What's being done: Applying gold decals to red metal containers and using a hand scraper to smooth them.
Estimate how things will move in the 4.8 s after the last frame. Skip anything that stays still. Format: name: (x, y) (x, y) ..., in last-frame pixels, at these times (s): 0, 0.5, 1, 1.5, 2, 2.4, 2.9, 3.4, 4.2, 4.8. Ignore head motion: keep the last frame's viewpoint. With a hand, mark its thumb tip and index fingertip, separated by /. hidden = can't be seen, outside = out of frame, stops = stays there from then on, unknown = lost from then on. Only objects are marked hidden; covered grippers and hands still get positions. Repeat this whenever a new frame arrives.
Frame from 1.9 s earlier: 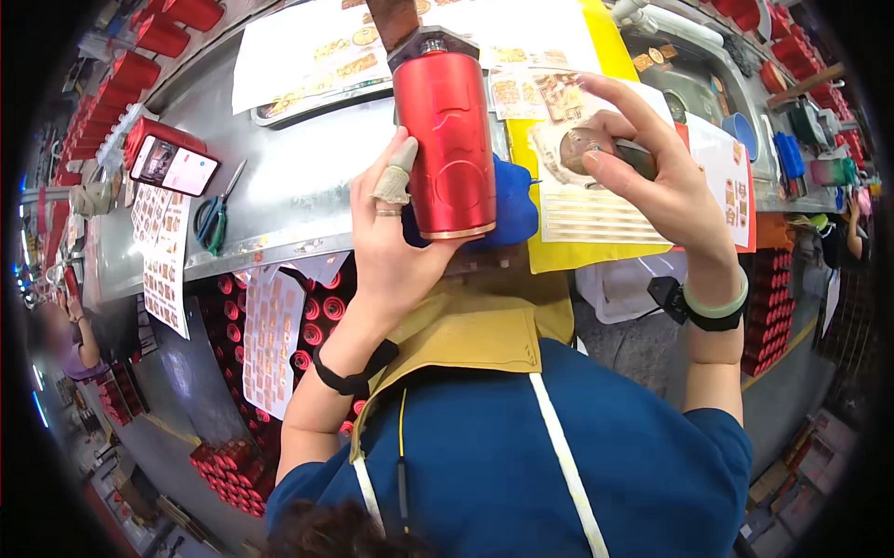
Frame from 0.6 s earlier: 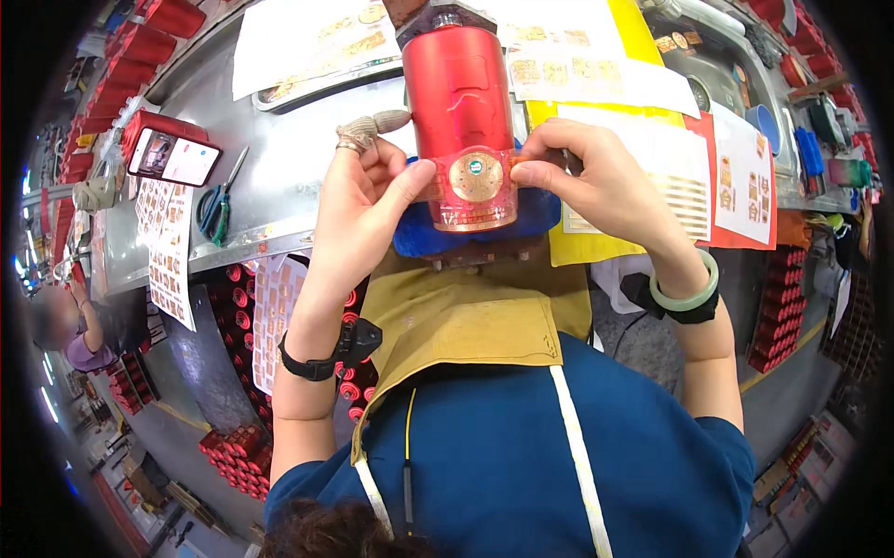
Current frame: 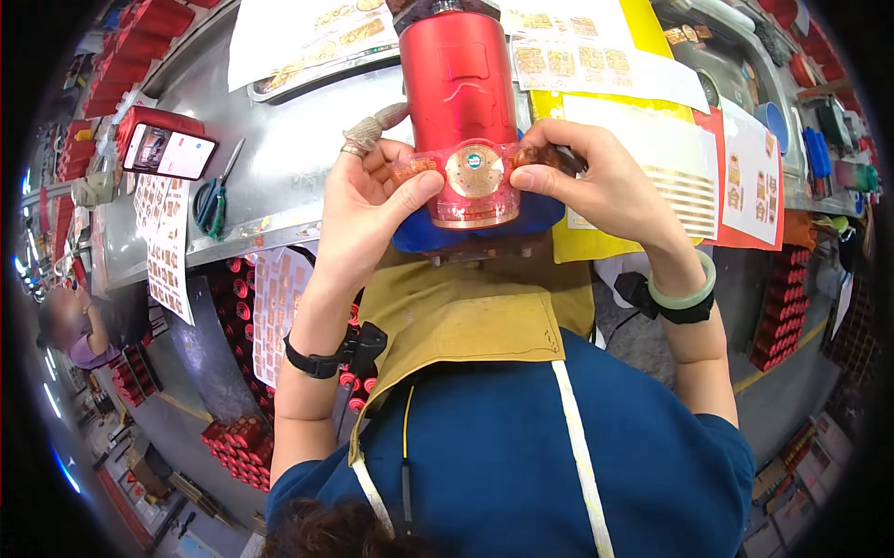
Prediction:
dark green hand scraper: (566, 158) (575, 161) (574, 161) (572, 161) (570, 160) (571, 160) (569, 161) (580, 148) (597, 152) (539, 194)
left hand: (437, 177)/(404, 111) (413, 163)/(404, 112) (416, 162)/(401, 116) (419, 164)/(403, 117) (426, 168)/(403, 118) (429, 167)/(403, 118) (427, 167)/(403, 118) (431, 168)/(405, 116) (422, 167)/(402, 122) (479, 247)/(426, 155)
right hand: (516, 177)/(525, 171) (521, 159)/(520, 166) (519, 158)/(516, 164) (520, 158)/(516, 167) (519, 160)/(517, 169) (520, 159)/(514, 166) (516, 160)/(513, 167) (529, 146)/(532, 148) (542, 176)/(551, 89) (473, 219)/(524, 106)

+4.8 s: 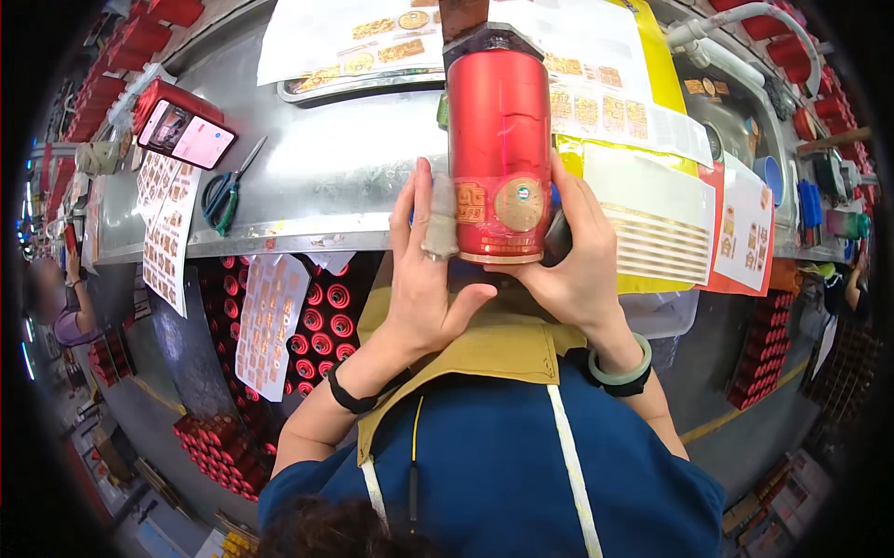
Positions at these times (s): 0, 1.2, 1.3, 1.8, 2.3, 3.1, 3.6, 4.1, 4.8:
dark green hand scraper: (557, 234) (598, 151) (610, 179) (586, 213) (589, 214) (588, 214) (587, 214) (585, 213) (576, 207)
left hand: (499, 279)/(458, 186) (489, 246)/(458, 141) (485, 247)/(467, 150) (489, 206)/(458, 116) (485, 201)/(457, 114) (484, 203)/(457, 118) (496, 203)/(465, 118) (503, 208)/(463, 119) (498, 199)/(459, 121)
right hand: (494, 252)/(554, 152) (616, 129)/(595, 103) (574, 171)/(575, 165) (542, 200)/(550, 211) (547, 196)/(546, 210) (548, 195)/(545, 209) (545, 197)/(544, 207) (542, 199)/(545, 209) (527, 193)/(541, 196)

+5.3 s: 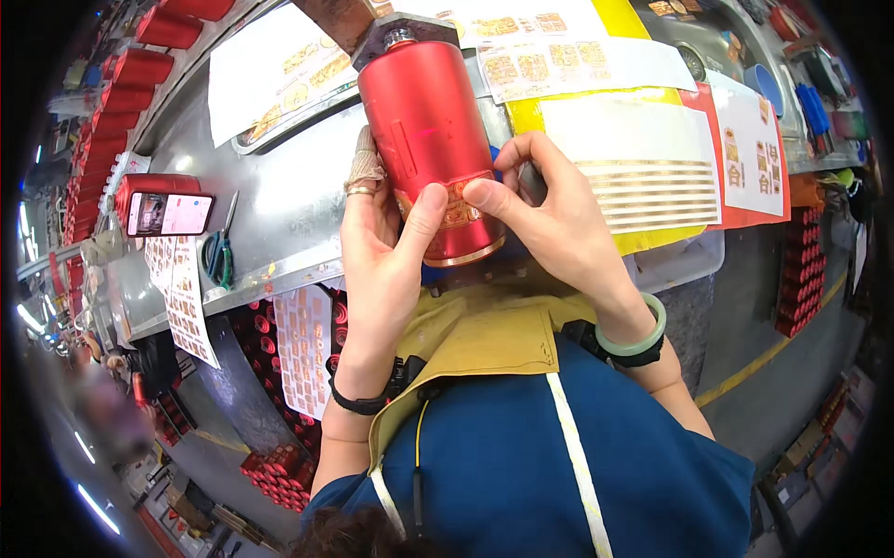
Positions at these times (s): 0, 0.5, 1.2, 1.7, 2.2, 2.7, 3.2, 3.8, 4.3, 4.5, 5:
dark green hand scraper: (532, 181) (530, 180) (542, 185) (543, 183) (449, 158) (573, 198) (547, 201) (537, 205) stops
left hand: (438, 185)/(390, 128) (433, 191)/(391, 132) (438, 192)/(383, 128) (485, 247)/(467, 183) (469, 229)/(379, 153) (468, 241)/(378, 158) (466, 193)/(411, 131) (464, 200)/(405, 116) unknown
right hand: (464, 188)/(501, 176) (463, 187)/(501, 174) (536, 170)/(541, 146) (548, 158)/(547, 139) (498, 142)/(444, 126) (537, 142)/(526, 117) (488, 206)/(492, 147) (472, 230)/(497, 147) stops

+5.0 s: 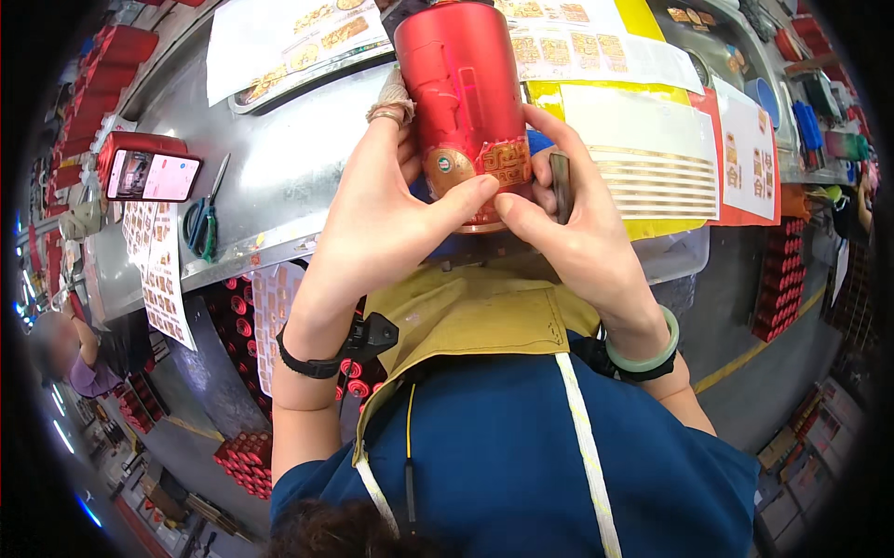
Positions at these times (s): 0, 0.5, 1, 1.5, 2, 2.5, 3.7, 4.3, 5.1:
gold decal strip with round emblem: (467, 166) (466, 164) (464, 165) (464, 169) (475, 167) (475, 166) (476, 171) stops
dark green hand scraper: (560, 186) (559, 184) (560, 184) (560, 181) (572, 175) (570, 172) (577, 155) (571, 153) (568, 152)
left hand: (494, 185)/(434, 92) (493, 183)/(437, 97) (487, 183)/(435, 89) (489, 210)/(415, 88) (507, 254)/(501, 203) (518, 256)/(478, 140) (417, 179)/(389, 101) (435, 171)/(415, 108) (434, 173)/(417, 109)
right hand: (502, 204)/(523, 121) (499, 201)/(521, 120) (500, 200)/(521, 119) (500, 198)/(519, 120) (536, 153)/(516, 123) (538, 153)/(519, 122) (506, 158)/(511, 105) (507, 157)/(514, 105) (503, 168)/(510, 109)

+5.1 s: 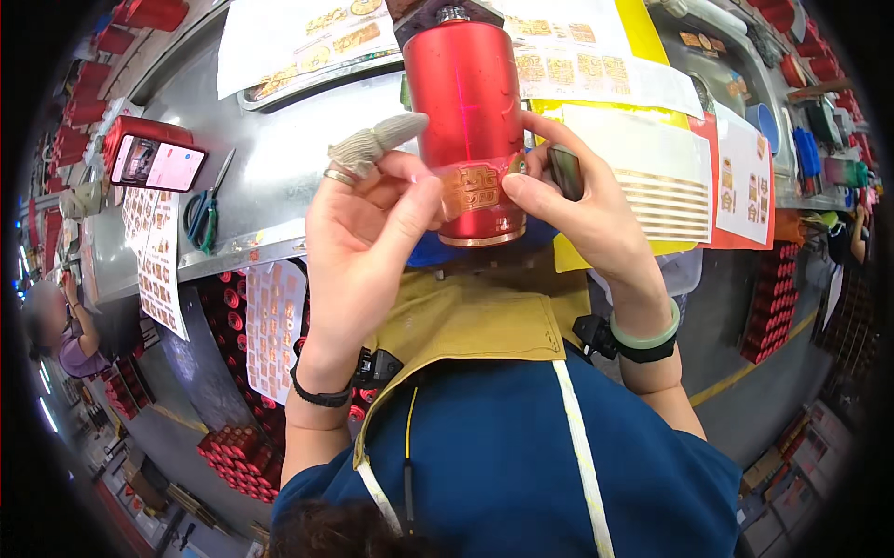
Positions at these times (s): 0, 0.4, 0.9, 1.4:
left hand: (436, 185)/(423, 121) (424, 184)/(407, 133) stops

